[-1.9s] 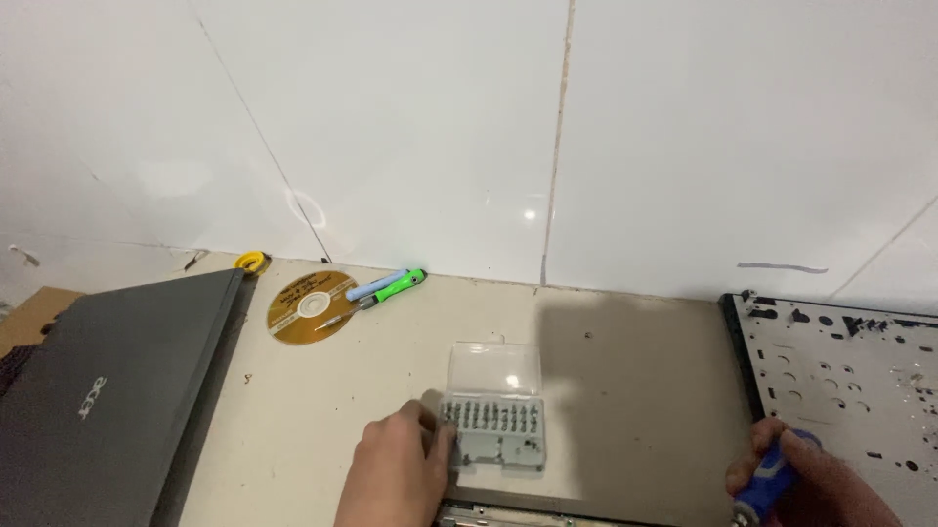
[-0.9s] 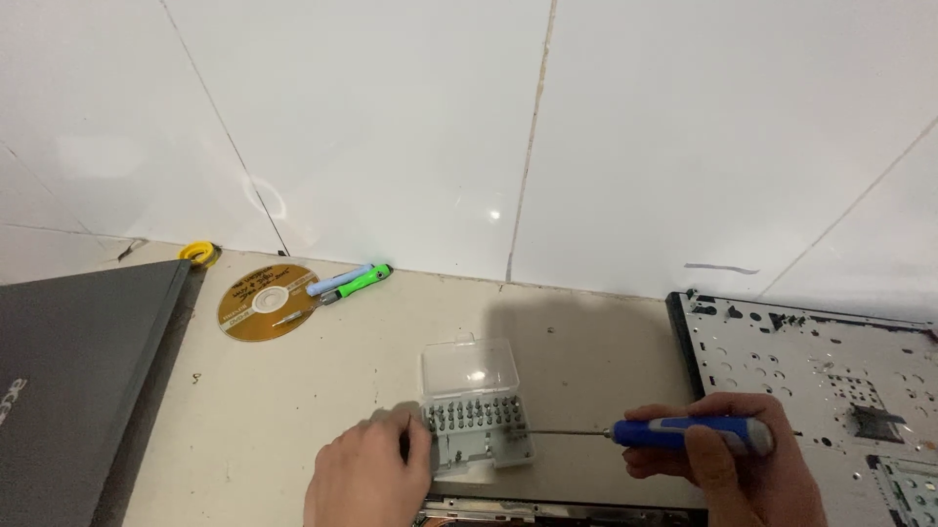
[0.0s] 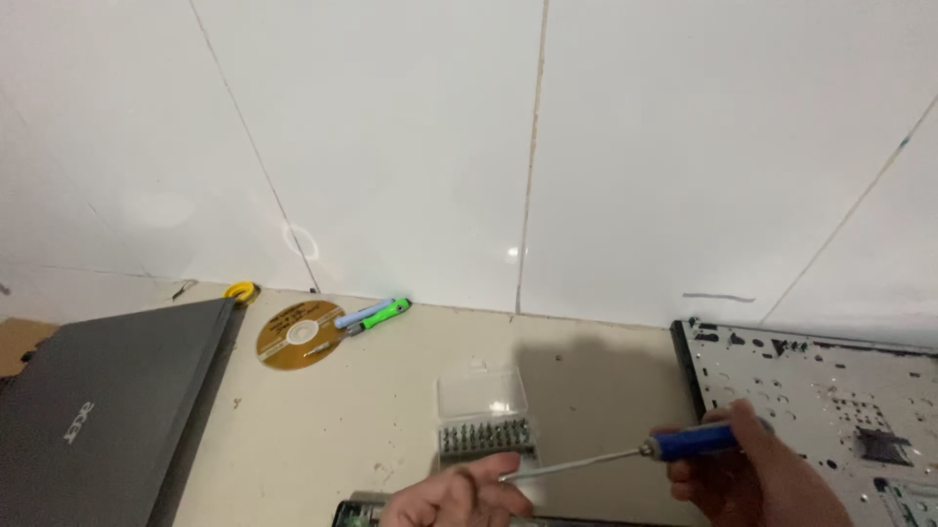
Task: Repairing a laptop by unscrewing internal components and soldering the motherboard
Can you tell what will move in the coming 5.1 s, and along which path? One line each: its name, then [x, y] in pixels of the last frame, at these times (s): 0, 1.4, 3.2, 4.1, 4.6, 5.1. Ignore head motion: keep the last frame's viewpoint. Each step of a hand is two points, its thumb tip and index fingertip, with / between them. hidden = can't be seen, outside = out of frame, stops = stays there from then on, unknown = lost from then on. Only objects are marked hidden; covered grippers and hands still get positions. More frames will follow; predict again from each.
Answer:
clear plastic screwdriver bit case: [485, 420] [485, 420] [470, 429] [475, 431] [464, 415] [466, 424]
blue-handled screwdriver: [660, 446] [684, 447] hidden hidden outside outside
left hand: [465, 481]/[511, 468] [433, 465]/[440, 463] [420, 421]/[428, 412] [426, 435]/[429, 420] [417, 405]/[419, 397] [417, 417]/[418, 402]
right hand: [752, 404]/[703, 420] [758, 417]/[732, 429] unknown

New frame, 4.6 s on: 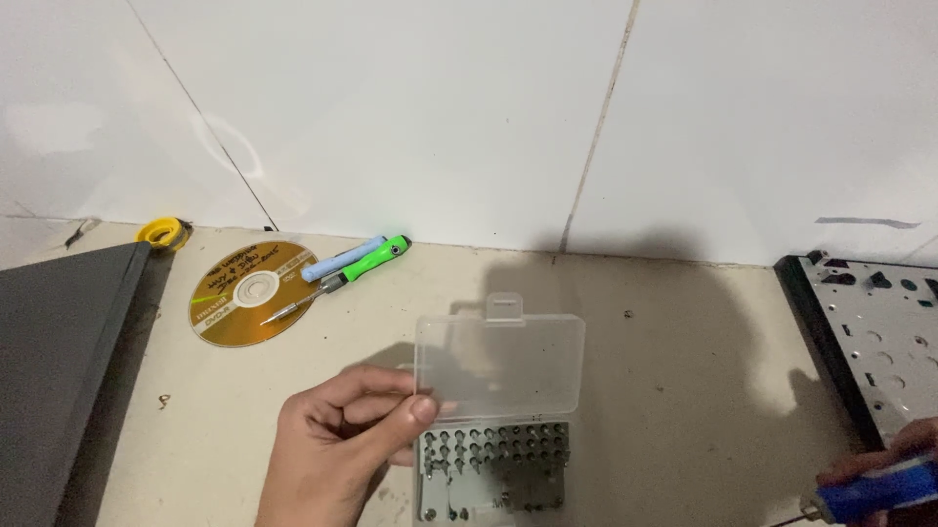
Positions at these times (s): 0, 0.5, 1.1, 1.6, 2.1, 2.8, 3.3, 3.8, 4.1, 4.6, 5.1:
clear plastic screwdriver bit case: [495, 425] [499, 436] [494, 441] [494, 440] [499, 442] [499, 447] [462, 421] [468, 433] stops
blue-handled screwdriver: [843, 499] [842, 499] [834, 495] [835, 496] [838, 497] [839, 503] [791, 493] outside outside outside outside
left hand: [422, 407]/[423, 392] [423, 424]/[422, 399] [425, 420]/[424, 403] [425, 420]/[425, 404] [430, 421]/[427, 400] [437, 418]/[436, 406] [407, 397]/[401, 362] [343, 383]/[367, 389] [364, 414]/[350, 501] outside outside
right hand: [849, 460]/[837, 491] [875, 450]/[840, 459] [874, 431]/[813, 461] [873, 432]/[816, 456] [866, 451]/[826, 454] [882, 448]/[825, 468] [900, 426]/[863, 454] outside outside outside outside

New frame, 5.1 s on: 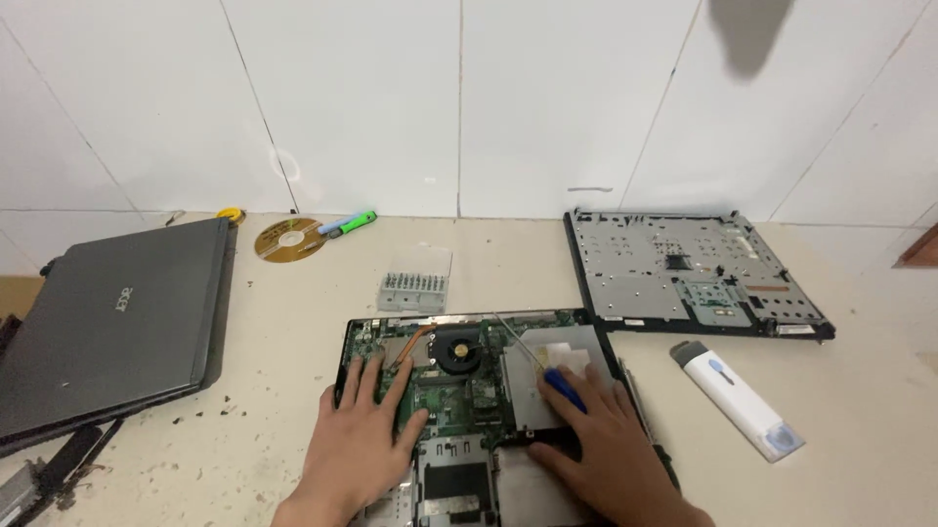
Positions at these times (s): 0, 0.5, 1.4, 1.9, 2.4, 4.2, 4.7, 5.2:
blue-handled screwdriver: [550, 375] [589, 324] [572, 298] [572, 296] [676, 293] [688, 350] hidden hidden
open laptop base with green motherboard: [487, 425] [474, 415] [483, 417] [481, 413] [474, 415] [470, 400] [478, 356] [467, 343]
left hand: [420, 413]/[402, 361] [409, 411]/[400, 370] [404, 421]/[403, 372] stops
right hand: [532, 449]/[539, 383] [573, 359]/[585, 312] [563, 332]/[563, 293] [571, 359]/[558, 300] [657, 315]/[669, 283] [610, 396]/[591, 371] [547, 355]/[545, 340] [422, 389]/[394, 362]

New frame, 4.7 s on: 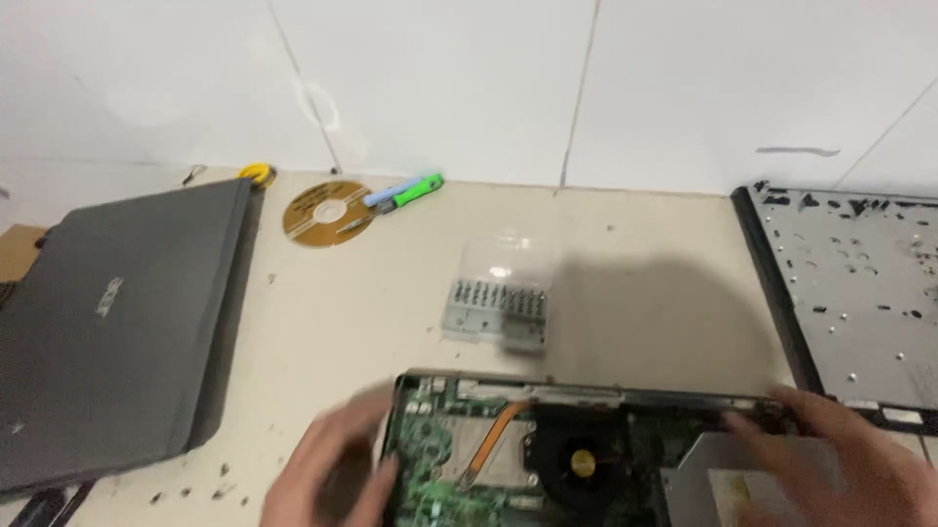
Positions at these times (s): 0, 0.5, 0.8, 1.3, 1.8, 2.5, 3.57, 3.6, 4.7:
left hand: [393, 472]/[396, 411] [387, 347]/[432, 339] [353, 344]/[434, 344] [311, 313]/[433, 317] [316, 314]/[429, 314] [319, 318]/[428, 316] [314, 317]/[428, 310] [313, 317]/[428, 310] [321, 315]/[431, 313]
right hand: [727, 480]/[723, 451] outside/[471, 489] [442, 517]/[412, 480] [462, 458]/[421, 421] [482, 452]/[447, 426] [494, 451]/[449, 432] [448, 488]/[402, 479] [446, 492]/[403, 479] [462, 478]/[417, 459]

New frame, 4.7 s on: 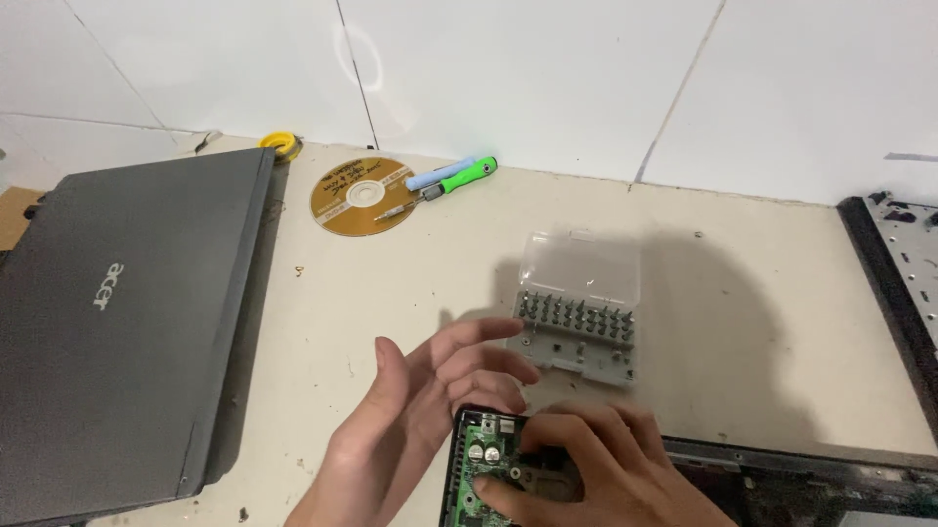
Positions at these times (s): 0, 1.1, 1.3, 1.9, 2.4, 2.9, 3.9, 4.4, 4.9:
right hand: [529, 518]/[484, 498] [518, 510]/[518, 498] [515, 522]/[508, 502] [523, 520]/[511, 502] outside/[506, 457] outside/[527, 466] [575, 469]/[588, 486] [620, 439]/[570, 477] [580, 458]/[567, 481]

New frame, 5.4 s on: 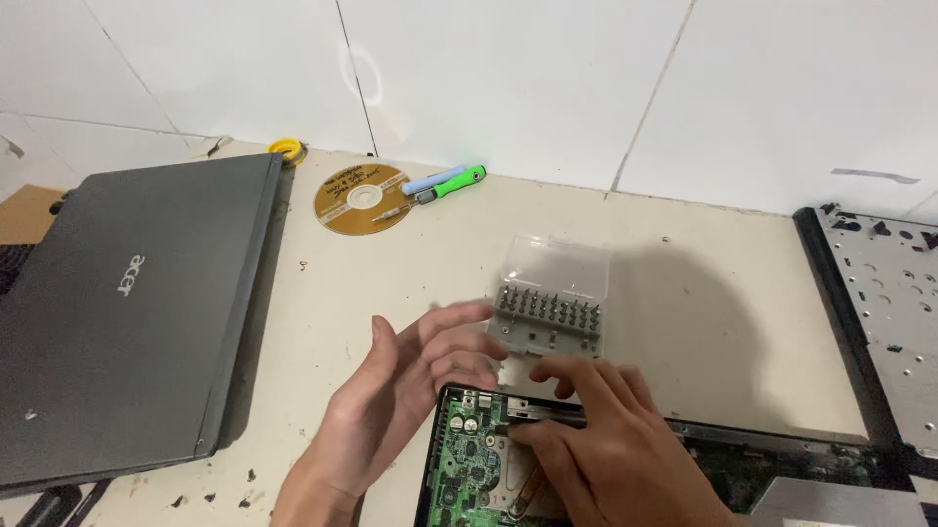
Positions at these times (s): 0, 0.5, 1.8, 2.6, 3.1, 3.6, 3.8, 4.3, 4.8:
left hand: [384, 310]/[494, 310] [393, 316]/[496, 316] [408, 370]/[380, 387] [411, 375]/[395, 384] [413, 376]/[395, 385] stops
right hand: [526, 443]/[521, 448] [535, 446]/[532, 442] [545, 445]/[569, 468] [540, 440]/[542, 455] outside/[507, 453] [508, 525]/[515, 448] outside/[504, 453] [498, 523]/[520, 449] outside/[524, 451]

